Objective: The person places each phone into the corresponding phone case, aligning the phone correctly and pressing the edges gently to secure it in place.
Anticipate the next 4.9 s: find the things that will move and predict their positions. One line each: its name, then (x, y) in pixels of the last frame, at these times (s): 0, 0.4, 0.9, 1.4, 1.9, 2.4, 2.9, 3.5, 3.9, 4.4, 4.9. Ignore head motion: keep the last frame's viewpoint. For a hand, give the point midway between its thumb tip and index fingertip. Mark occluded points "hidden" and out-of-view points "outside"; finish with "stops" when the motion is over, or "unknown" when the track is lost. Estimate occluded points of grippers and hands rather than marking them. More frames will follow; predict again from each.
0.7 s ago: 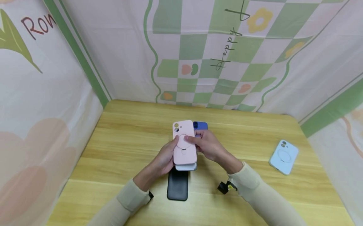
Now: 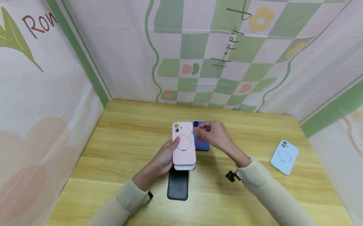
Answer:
pink phone case: (184, 144) (186, 147) (188, 148) (188, 149) (188, 151) (188, 154) (188, 152) (187, 151) (188, 151) stops
left hand: (189, 137) (193, 140) (194, 142) (195, 142) (196, 144) (198, 146) (196, 143) (195, 143) (197, 144) stops
right hand: (202, 131) (199, 122) (197, 128) (198, 129) (198, 130) (198, 132) (197, 130) (199, 134) (201, 133) stops

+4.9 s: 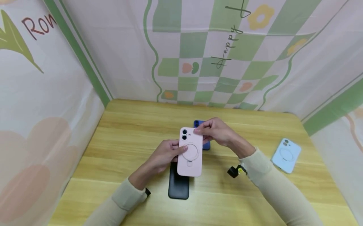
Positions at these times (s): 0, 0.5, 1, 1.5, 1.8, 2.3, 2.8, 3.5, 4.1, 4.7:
pink phone case: (190, 152) (187, 146) (185, 141) (186, 145) (187, 150) (184, 144) (181, 139) (182, 138) (184, 140) (188, 148)
left hand: (196, 145) (192, 140) (188, 137) (190, 140) (191, 143) (186, 137) (182, 134) (183, 134) (185, 136) (190, 142)
right hand: (202, 134) (201, 134) (198, 147) (200, 152) (202, 155) (202, 146) (202, 141) (206, 137) (207, 139) (209, 143)

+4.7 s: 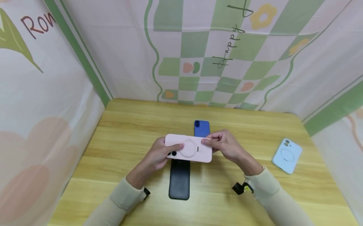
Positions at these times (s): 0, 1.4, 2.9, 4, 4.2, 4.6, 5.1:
pink phone case: (189, 148) (184, 144) (189, 151) (205, 165) (208, 168) (209, 173) (209, 175)
left hand: (190, 143) (185, 138) (192, 145) (209, 159) (212, 163) (213, 167) (209, 169)
right hand: (210, 144) (204, 155) (202, 148) (217, 165) (220, 169) (220, 174) (222, 177)

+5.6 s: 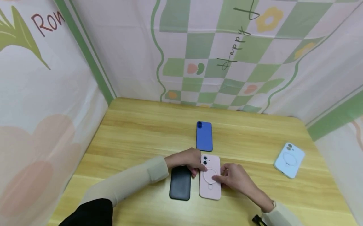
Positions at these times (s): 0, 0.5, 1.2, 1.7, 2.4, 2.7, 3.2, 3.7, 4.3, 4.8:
dark blue phone: (204, 136) (204, 136) (204, 136) (204, 136) (204, 136) (202, 134) (201, 134) (198, 133) (196, 128) (197, 132)
light blue phone case: (289, 160) (289, 160) (289, 160) (289, 160) (287, 159) (287, 160) (286, 158) (285, 156) (278, 151) (261, 139)
left hand: (209, 171) (209, 165) (205, 135) (209, 136) (213, 137) (209, 136) (207, 135) (202, 126) stops
right hand: (224, 177) (225, 175) (275, 145) (290, 152) (292, 155) (295, 156) (292, 157) (296, 153) (290, 148) (267, 136)

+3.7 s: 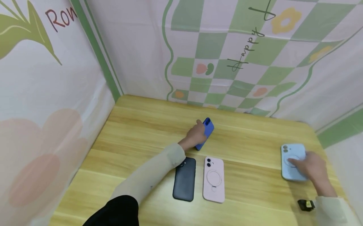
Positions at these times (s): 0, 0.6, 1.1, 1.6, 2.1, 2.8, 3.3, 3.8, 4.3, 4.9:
dark blue phone: (204, 134) (203, 129) (203, 133) (208, 139) (208, 142) (210, 147) (212, 147) (211, 146) (212, 148) (214, 150)
light blue phone case: (294, 162) (287, 157) (270, 144) (251, 139) (232, 138) (215, 139) (213, 142) (212, 142) (213, 146) (215, 147)
left hand: (209, 128) (209, 124) (209, 125) (215, 131) (215, 134) (215, 128) (218, 133) (217, 133) (219, 137) (222, 138)
right hand: (305, 159) (299, 154) (275, 140) (258, 134) (238, 132) (223, 133) (221, 136) (228, 134) (227, 121) (223, 127)

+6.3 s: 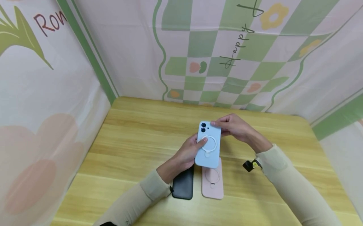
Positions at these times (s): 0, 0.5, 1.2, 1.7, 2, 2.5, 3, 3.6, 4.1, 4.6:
light blue phone case: (208, 144) (206, 143) (206, 144) (206, 144) (207, 145) (205, 143) (198, 132) (198, 140) (199, 142) (196, 135)
left hand: (215, 135) (214, 134) (213, 135) (213, 135) (214, 136) (209, 134) (200, 124) (199, 127) (201, 133) (195, 124)
right hand: (218, 126) (220, 127) (219, 127) (219, 126) (219, 127) (215, 125) (213, 134) (214, 142) (214, 141) (217, 131)

